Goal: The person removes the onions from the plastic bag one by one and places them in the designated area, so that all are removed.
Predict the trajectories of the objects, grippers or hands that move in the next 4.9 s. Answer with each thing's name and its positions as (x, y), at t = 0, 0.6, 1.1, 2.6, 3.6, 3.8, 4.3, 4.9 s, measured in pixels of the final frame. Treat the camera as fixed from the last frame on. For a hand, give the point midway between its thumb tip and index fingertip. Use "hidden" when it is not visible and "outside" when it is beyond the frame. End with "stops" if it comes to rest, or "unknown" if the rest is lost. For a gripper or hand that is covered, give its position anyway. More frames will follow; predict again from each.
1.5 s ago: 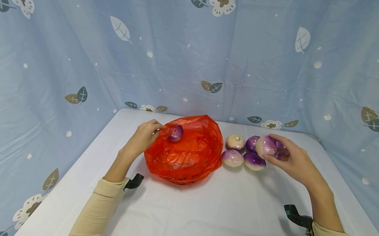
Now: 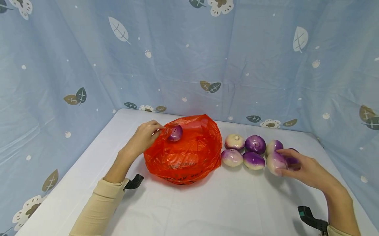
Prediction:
right hand: (279, 164) (276, 167) (274, 169) (278, 170) (280, 167) (280, 164) (271, 158) (252, 155)

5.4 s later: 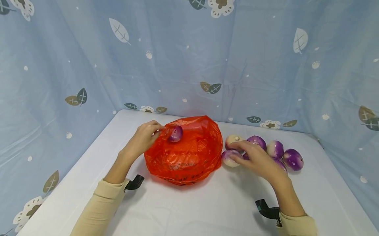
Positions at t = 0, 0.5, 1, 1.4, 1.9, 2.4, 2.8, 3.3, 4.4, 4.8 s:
right hand: (230, 154) (212, 157) (197, 159) (188, 157) (177, 152) (173, 146) (171, 143) (171, 140) stops

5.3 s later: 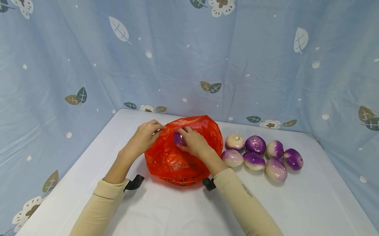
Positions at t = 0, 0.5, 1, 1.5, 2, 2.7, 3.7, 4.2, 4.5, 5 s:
purple onion: (180, 138) (181, 140) (183, 142) (185, 142) (194, 140) (207, 139) (234, 141) (243, 141) (251, 142) (262, 144)
right hand: (175, 140) (176, 141) (177, 143) (180, 143) (189, 140) (204, 140) (233, 143) (244, 144) (251, 143) (264, 146)

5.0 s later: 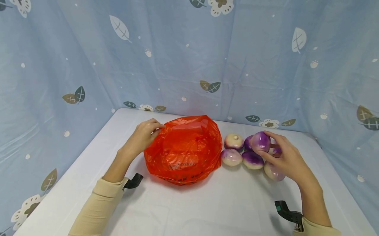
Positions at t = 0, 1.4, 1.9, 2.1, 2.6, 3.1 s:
purple onion: (261, 143) (294, 161) (297, 167) (298, 170) (296, 174) (296, 174)
right hand: (262, 145) (296, 161) (300, 167) (300, 169) stops

